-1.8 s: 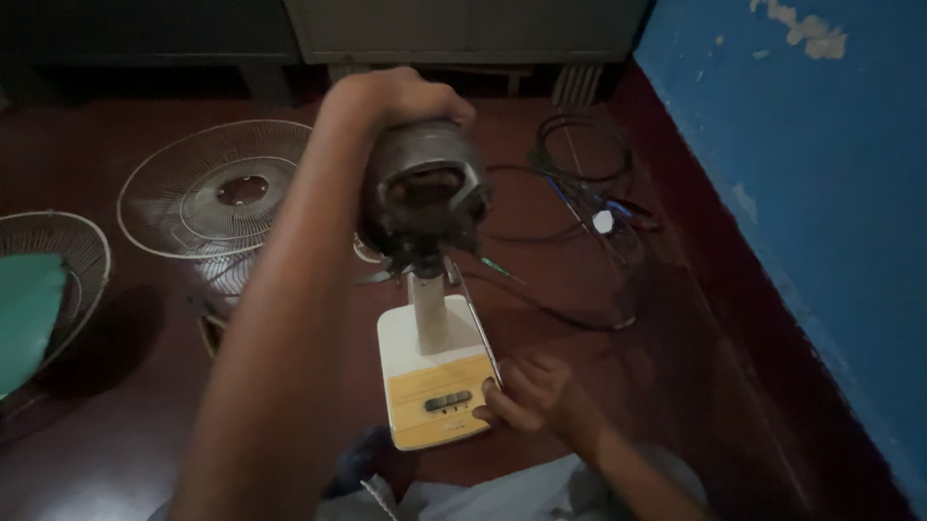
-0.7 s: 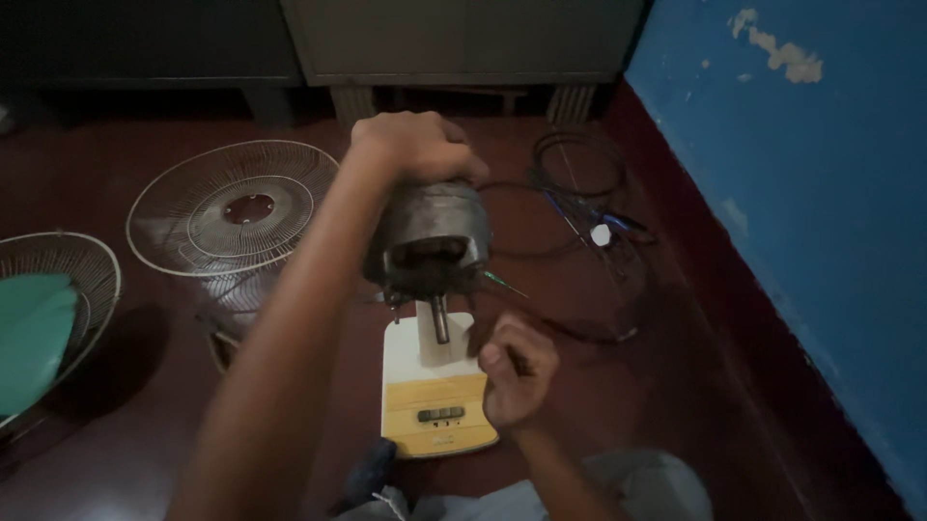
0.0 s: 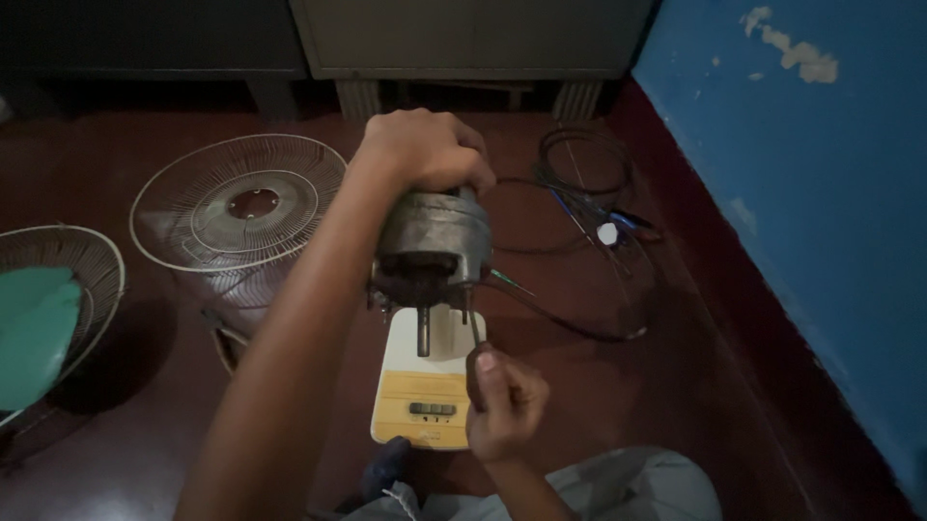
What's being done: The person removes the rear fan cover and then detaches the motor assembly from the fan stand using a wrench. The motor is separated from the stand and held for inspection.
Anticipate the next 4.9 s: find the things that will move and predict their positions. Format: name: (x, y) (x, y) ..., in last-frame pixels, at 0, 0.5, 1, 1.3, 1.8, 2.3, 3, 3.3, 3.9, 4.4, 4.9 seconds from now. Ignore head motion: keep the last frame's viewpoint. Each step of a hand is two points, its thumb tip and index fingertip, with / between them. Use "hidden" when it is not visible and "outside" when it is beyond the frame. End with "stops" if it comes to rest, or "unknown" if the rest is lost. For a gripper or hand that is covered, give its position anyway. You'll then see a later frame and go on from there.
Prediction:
metal ring wrench: (475, 336) (475, 337) (460, 358) (466, 362) (479, 367) (481, 373) (470, 365) (468, 364) (473, 361) stops
left hand: (480, 197)/(484, 165) (357, 275)/(335, 218) (347, 291)/(388, 267) (355, 254)/(397, 219) (364, 230)/(410, 203) (308, 299)/(267, 247) (367, 299)/(365, 180) (378, 286)/(366, 184) (361, 279)/(365, 192) (361, 273)/(380, 224) (371, 273)/(378, 233)
right hand: (490, 366)/(480, 387) (503, 354)/(503, 406) (492, 352)/(497, 405) (495, 356)/(493, 407) (480, 368)/(482, 413) (491, 359)/(485, 392) (493, 354)/(501, 401) (492, 352)/(500, 398) (493, 354)/(499, 398) stops

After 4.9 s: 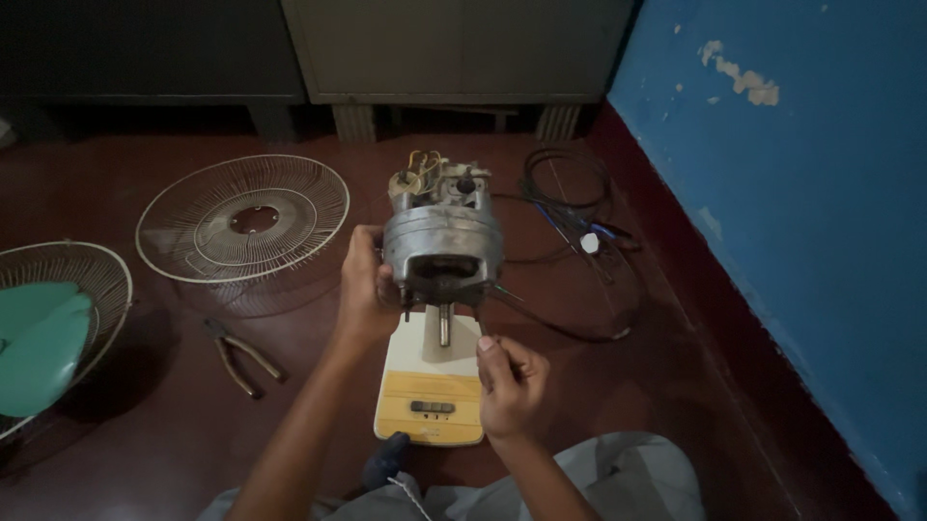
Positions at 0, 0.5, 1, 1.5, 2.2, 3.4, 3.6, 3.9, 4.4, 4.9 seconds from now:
metal ring wrench: (482, 329) (474, 337) (478, 338) (493, 311) (485, 309) (555, 395) stops
left hand: (388, 267)/(390, 236) (382, 259)/(375, 223) (441, 244)/(416, 173) (516, 236)/(483, 178) (503, 245)/(468, 181) (453, 213)/(443, 163) (387, 218)/(377, 165) (389, 245)/(394, 210) (374, 234)/(394, 233) (363, 241)/(398, 216)
right hand: (490, 342)/(492, 381) (467, 353)/(489, 383) (469, 353)/(485, 387) (472, 350)/(493, 384) (469, 309)/(474, 327) (482, 347)/(486, 338) (522, 278)/(530, 243) (487, 276)/(498, 209) (460, 259)/(494, 218) (456, 257)/(494, 217)

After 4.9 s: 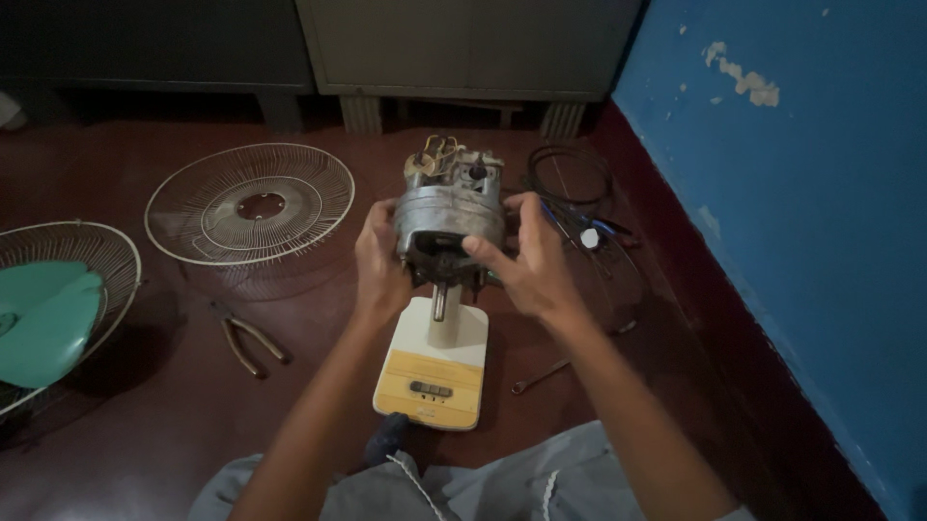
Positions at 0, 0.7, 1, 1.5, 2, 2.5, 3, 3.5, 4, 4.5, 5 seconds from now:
table fan body with exposed metal motor: (450, 224) (463, 213) (462, 200) (470, 195) (439, 209) (434, 200) (434, 197) (441, 199) (438, 198) (417, 190) (420, 207)
metal ring wrench: (559, 366) (559, 366) (559, 366) (559, 366) (566, 360) (578, 308) (544, 299) (560, 304) (540, 315) (513, 306) (494, 322)
left hand: (377, 223)/(409, 203) (398, 206)/(416, 210) (401, 183)/(414, 198) (381, 215)/(380, 204) (456, 291)/(452, 281) (452, 266)/(458, 257) (476, 275)/(475, 264) (479, 286)/(460, 267) (466, 284)/(467, 270) (445, 290)/(449, 275) (447, 305)/(455, 297)
right hand: (467, 242)/(503, 207) (474, 212)/(508, 207) (468, 186)/(507, 187) (564, 237)/(568, 236) (537, 364)/(544, 366) (555, 335)/(559, 331) (512, 325)/(500, 324) (522, 321)/(526, 320) (506, 327)/(508, 325) (479, 324)/(483, 307) (465, 341)/(470, 326)

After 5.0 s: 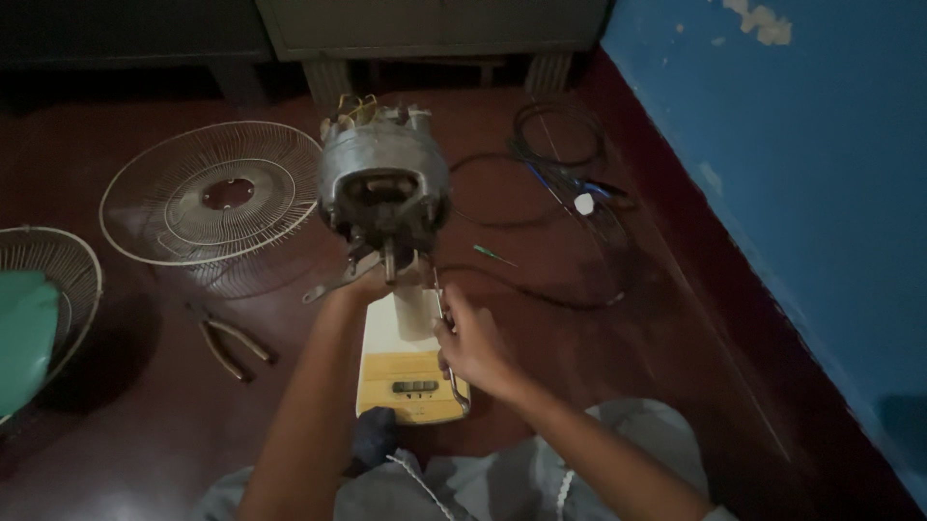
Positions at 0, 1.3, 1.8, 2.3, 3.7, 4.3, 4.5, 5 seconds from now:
metal ring wrench: (445, 321) (435, 322) (433, 318) (429, 253) (469, 307) (456, 308) (456, 310) (444, 316)
left hand: (419, 281)/(428, 272) (428, 260)/(432, 265) (419, 255)/(412, 240) (422, 248)/(421, 237) (433, 259)/(433, 250) (433, 257)/(430, 242) (429, 256)/(425, 243) (423, 257)/(425, 251)
right hand: (433, 324)/(439, 307) (404, 391)/(427, 389) (408, 374)/(429, 381) (433, 241)/(453, 270) (439, 333)/(474, 362) (428, 353)/(457, 383) (435, 369)/(458, 388) (436, 390)/(459, 399)

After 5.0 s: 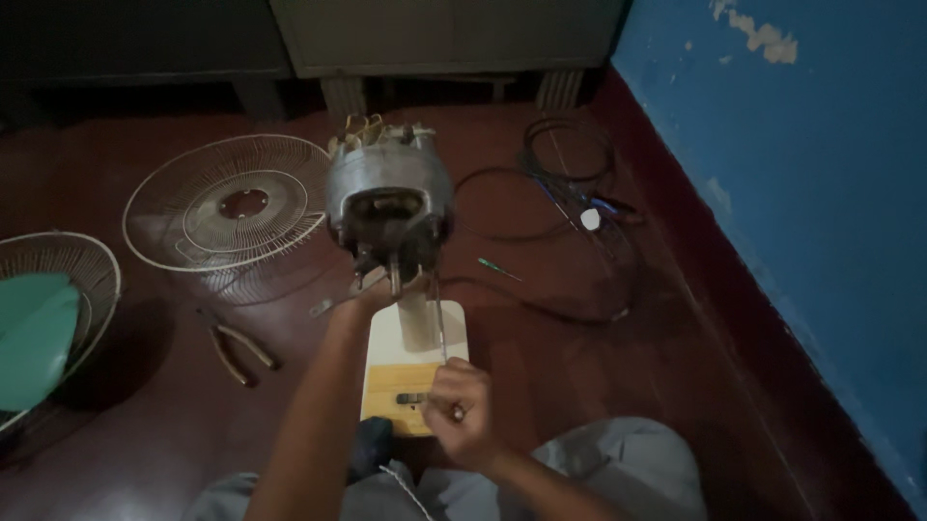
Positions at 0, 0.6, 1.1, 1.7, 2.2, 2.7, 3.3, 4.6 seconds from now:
table fan body with exposed metal motor: (390, 198) (395, 205) (394, 200) (412, 199) (416, 204) (426, 206) (433, 207) (390, 203)
metal ring wrench: (442, 333) (438, 333) (450, 313) (472, 259) (497, 283) (508, 280) (517, 264) (469, 322)
left hand: (427, 274)/(430, 268) (431, 276)/(436, 272) (430, 271)/(432, 270) (442, 273)/(427, 248) (441, 269)/(425, 247) (443, 273)/(433, 252) (442, 282)/(433, 252) (413, 260)/(414, 255)
right hand: (431, 406)/(453, 416) (419, 407)/(447, 421) (442, 338)/(447, 358) (476, 253)/(482, 276) (508, 285)/(506, 286) (519, 292)/(523, 300) (535, 277)/(547, 286) (474, 347)/(487, 343)

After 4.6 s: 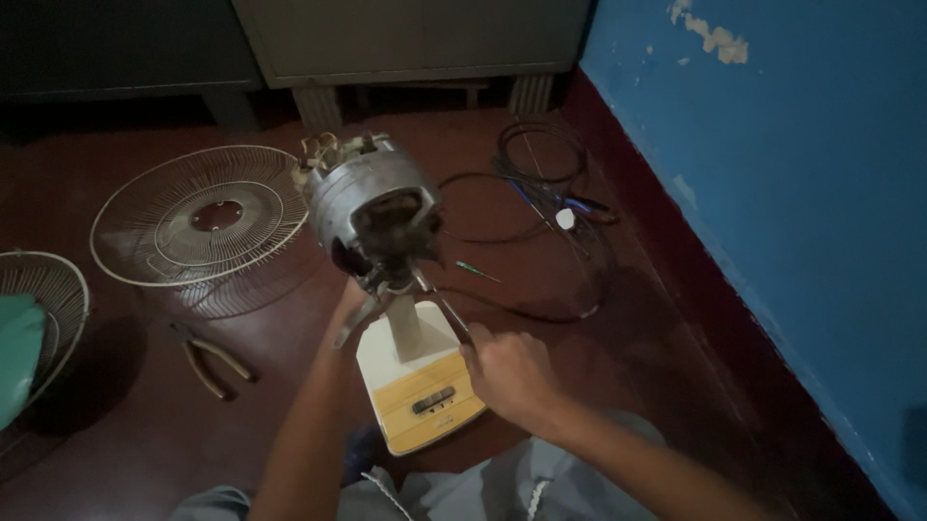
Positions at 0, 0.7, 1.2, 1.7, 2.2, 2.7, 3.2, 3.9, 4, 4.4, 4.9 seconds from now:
table fan body with exposed metal motor: (374, 210) (392, 209) (401, 211) (403, 209) (407, 217) (400, 209) (414, 213) (414, 212) (413, 211) (406, 210) (403, 211)
metal ring wrench: (458, 324) (468, 312) (473, 322) (468, 306) (467, 229) (475, 290) (486, 289) (495, 279) (497, 277) (480, 299) (481, 291)
left hand: (398, 266)/(399, 261) (412, 264)/(412, 257) (385, 247)/(408, 243) (418, 275)/(413, 256) (401, 262)/(406, 247) (400, 254)/(408, 246) (428, 285)/(416, 257) (424, 277)/(413, 255) (424, 278)/(412, 253) (418, 272)/(414, 248) (411, 263)/(414, 250)
right hand: (463, 348)/(476, 344) (463, 331)/(480, 326) (479, 342)/(470, 329) (477, 331)/(480, 324) (483, 232)/(481, 224) (467, 298)/(485, 286) (498, 291)/(505, 292) (511, 280)/(518, 278) (511, 280)/(517, 276) (478, 302)/(500, 308) (491, 294)/(510, 303)

